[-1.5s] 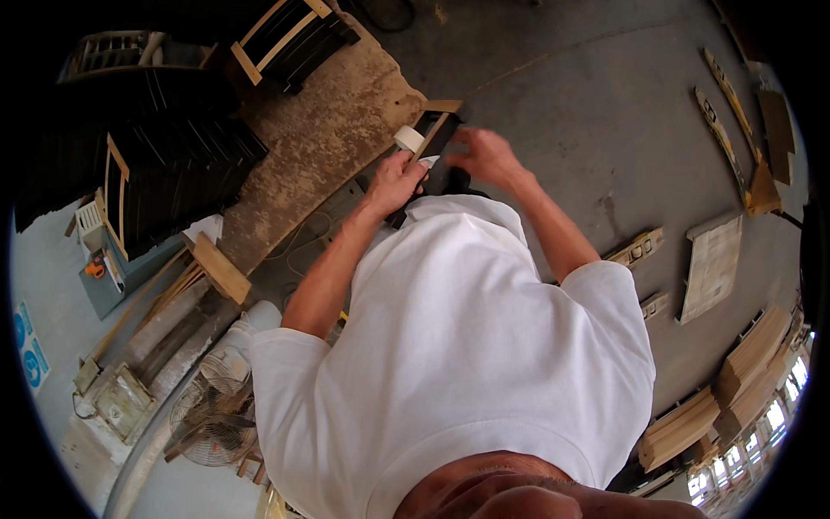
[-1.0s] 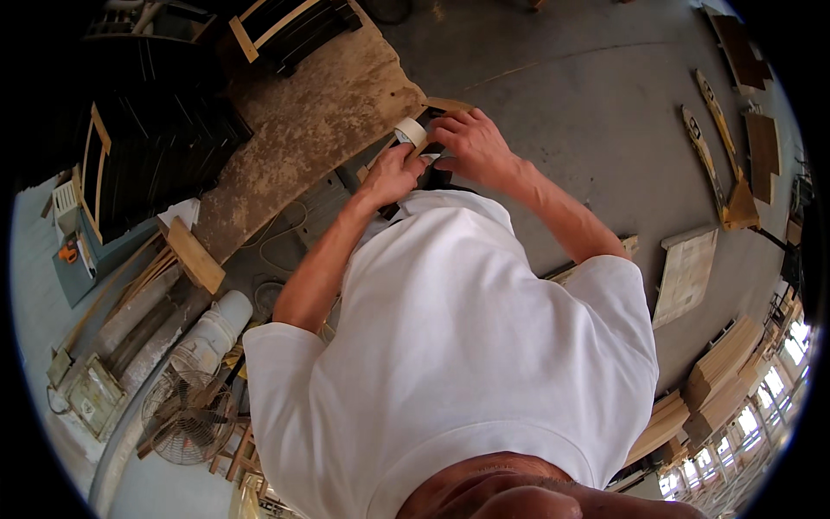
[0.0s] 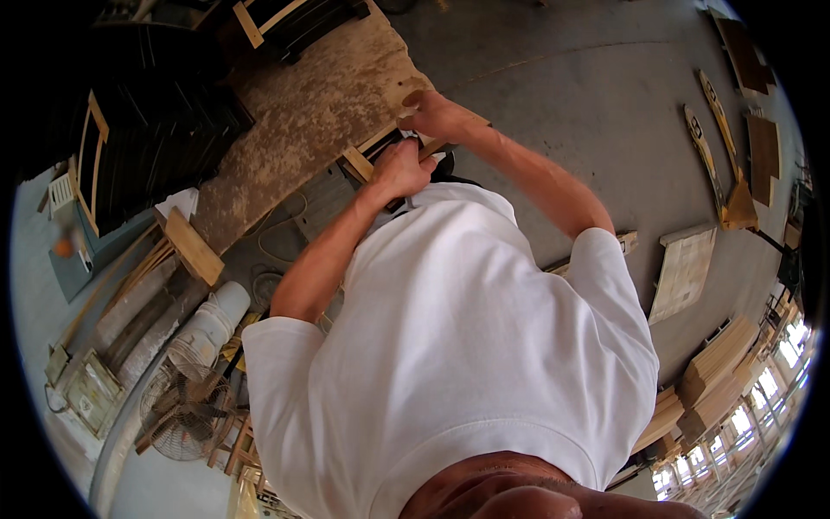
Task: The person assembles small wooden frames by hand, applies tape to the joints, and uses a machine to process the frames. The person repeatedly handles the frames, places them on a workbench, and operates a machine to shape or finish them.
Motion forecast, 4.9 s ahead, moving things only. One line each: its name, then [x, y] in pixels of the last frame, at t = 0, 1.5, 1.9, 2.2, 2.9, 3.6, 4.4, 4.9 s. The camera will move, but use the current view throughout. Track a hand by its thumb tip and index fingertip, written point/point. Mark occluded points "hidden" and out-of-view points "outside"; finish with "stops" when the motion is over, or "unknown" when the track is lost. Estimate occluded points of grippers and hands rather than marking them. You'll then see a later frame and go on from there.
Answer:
pair of small wooden frames: [396, 145] [427, 143] [423, 141] [445, 138] [409, 134] [382, 155] [366, 187] [368, 192]
roll of white masking tape: [410, 131] [463, 167] [457, 159] [504, 151] [506, 138] [508, 118] [480, 159] [461, 186]
left hand: [432, 162]/[419, 152] [427, 153]/[429, 136] [438, 148]/[430, 144] [438, 147]/[432, 153] [375, 127]/[396, 125] [343, 128]/[353, 142] [335, 165]/[336, 177] [341, 152]/[358, 160]
right hand: [405, 125]/[409, 102] [440, 154]/[438, 153] [440, 152]/[440, 151] [470, 156]/[470, 154] [461, 90]/[435, 105] [476, 135]/[501, 106] [448, 175]/[473, 154] [423, 167]/[446, 156]

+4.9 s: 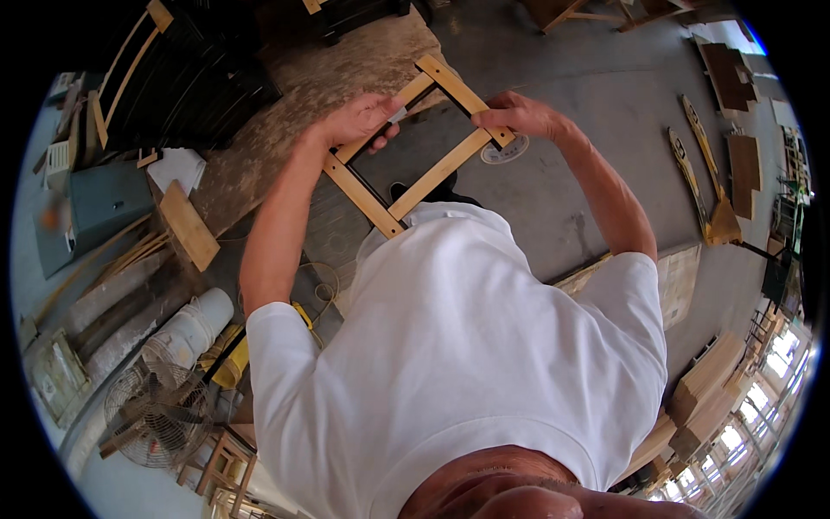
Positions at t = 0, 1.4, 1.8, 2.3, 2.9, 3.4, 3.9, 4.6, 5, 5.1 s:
pair of small wooden frames: [415, 145] [432, 156] [424, 151] [418, 149] [425, 152] [412, 146] [420, 149] [406, 158] stops
roll of white masking tape: [504, 147] [494, 156] [509, 171] [440, 160] [439, 163] [432, 163] [433, 168] [396, 150] [392, 143] [398, 138]
left hand: [401, 97]/[406, 117] [432, 181]/[427, 167] [423, 171]/[421, 168] [430, 169]/[428, 166] [429, 166]/[427, 170] [414, 154]/[416, 154] [419, 164]/[416, 153] [415, 168]/[410, 178] [420, 167]/[410, 170] [428, 167]/[416, 165]
right hand: [477, 119]/[487, 125] [479, 156]/[507, 151] [494, 163]/[492, 158] [435, 173]/[431, 157] [442, 172]/[432, 132] [438, 167]/[439, 162] [430, 165]/[423, 160] [422, 166]/[409, 159] [419, 142]/[424, 127] [402, 138]/[407, 124]

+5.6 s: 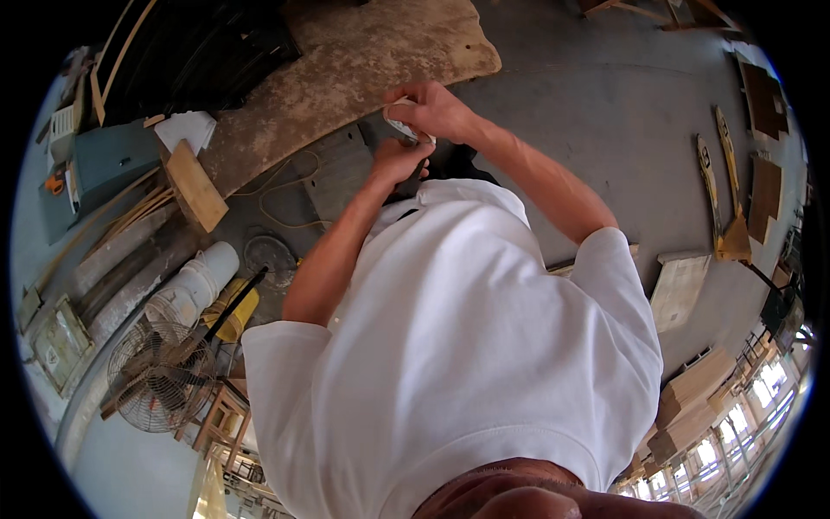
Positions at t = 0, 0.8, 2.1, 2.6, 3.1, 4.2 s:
pair of small wooden frames: [412, 153] [424, 126] [426, 117] [423, 132] [430, 144] [432, 139]
roll of white masking tape: [405, 121] [470, 160] [445, 131] [403, 120] [427, 112] [481, 158]
left hand: [433, 145]/[426, 154] [434, 146]/[431, 139] [421, 119]/[421, 123] [429, 135]/[427, 141] [461, 153]/[449, 139] [451, 155]/[448, 147]
right hand: [393, 108]/[393, 101] [453, 142]/[453, 148] [433, 132]/[423, 115] [431, 141]/[412, 124] [429, 120]/[436, 101] [460, 150]/[463, 157]

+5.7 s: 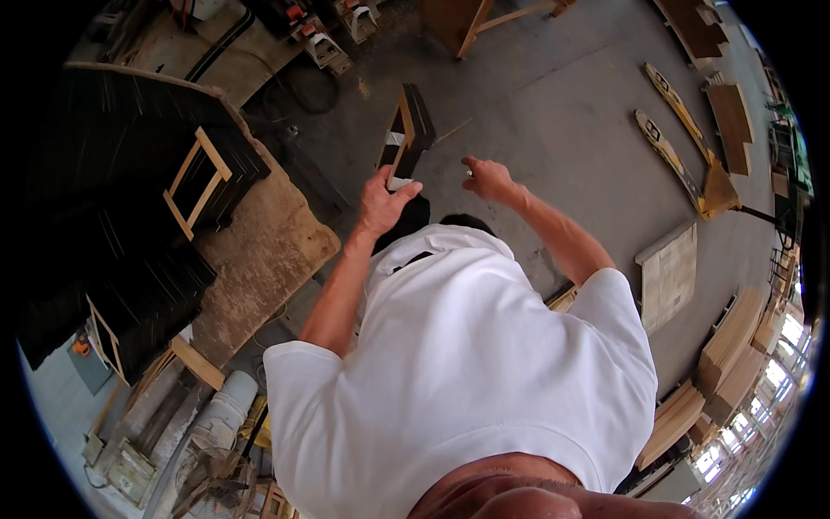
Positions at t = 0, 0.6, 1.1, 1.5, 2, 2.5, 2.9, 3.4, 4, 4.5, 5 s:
pair of small wooden frames: [405, 138] [344, 161] [345, 211] [359, 196] [337, 174] [349, 200] [381, 238] [407, 315] [382, 371] [335, 397] [289, 419]
roll of white masking tape: [468, 170] [322, 59] [144, 46] [139, 41] [147, 44] hidden hidden hidden hidden hidden hidden
left hand: [417, 185]/[406, 178] [345, 164]/[356, 171] [349, 208]/[359, 210] [367, 206]/[390, 204] [341, 168]/[360, 164] [359, 174]/[368, 188] [397, 203]/[396, 217] [436, 314]/[438, 347] [416, 363]/[426, 368] [367, 404]/[370, 408] [311, 442]/[313, 429]
right hand: [465, 182]/[465, 161] [336, 64]/[322, 60] [155, 46]/[149, 51] [142, 41]/[143, 43] [152, 44]/[152, 45] [145, 38]/[150, 29] [305, 184]/[296, 176] [375, 286]/[367, 277] [353, 356]/[349, 348] [319, 380]/[316, 370] [267, 410]/[267, 394]

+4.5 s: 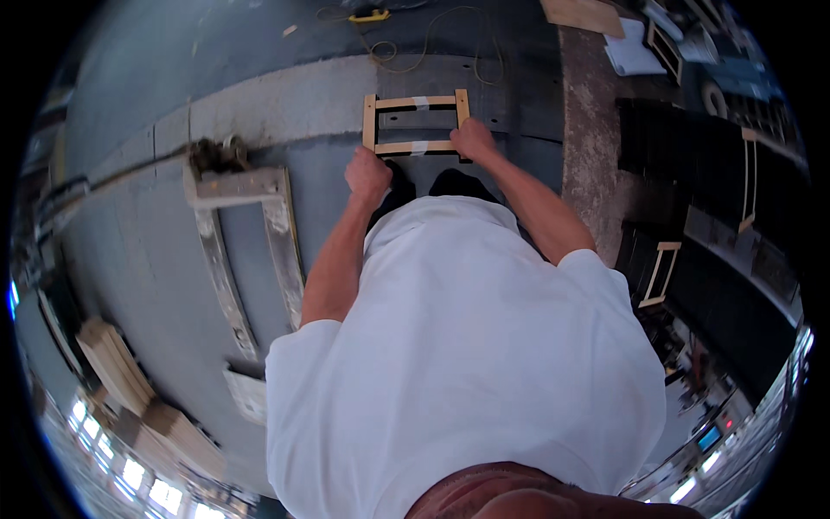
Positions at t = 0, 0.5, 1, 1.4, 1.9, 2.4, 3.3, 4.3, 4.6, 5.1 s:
pair of small wooden frames: [416, 126] [431, 28] outside outside outside outside [690, 12] [748, 110] [754, 140] [756, 182]
left hand: [379, 161]/[368, 157] [369, 22]/[378, 34] outside outside outside outside outside/[691, 5] [755, 103]/[752, 108] [759, 129]/[756, 131] [762, 180]/[758, 182]
right hand: [456, 133]/[465, 137] [479, 26]/[484, 38] outside outside [621, 9]/[608, 22] [625, 11]/[614, 11] [702, 33]/[690, 26] [744, 111]/[741, 119] [751, 145]/[749, 153] [755, 189]/[748, 184]

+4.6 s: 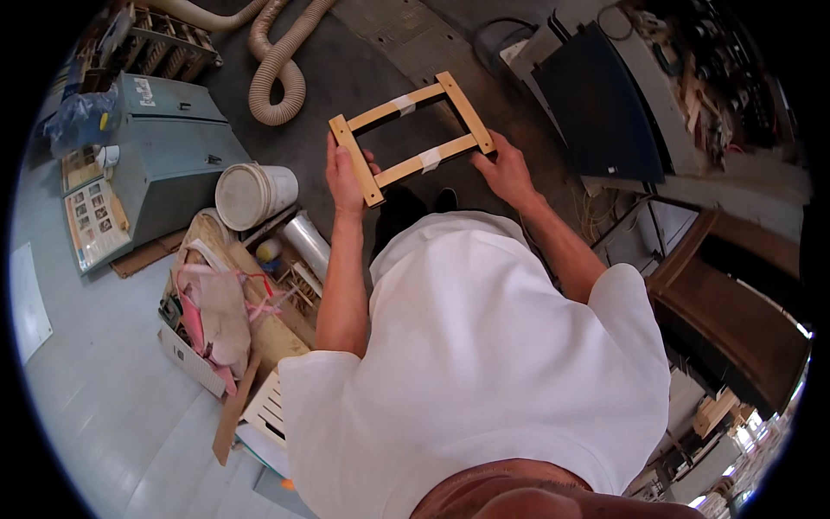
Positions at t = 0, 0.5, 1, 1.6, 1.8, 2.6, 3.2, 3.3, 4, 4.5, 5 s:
pair of small wooden frames: [411, 135] [406, 2] outside outside outside outside outside outside outside outside outside
left hand: [341, 147]/[336, 129] outside outside outside outside outside outside outside outside outside outside
right hand: [479, 155]/[485, 132] [466, 11]/[458, 26] outside outside outside outside [402, 43]/[397, 48] [405, 42]/[399, 46] [365, 27]/[362, 30] outside outside

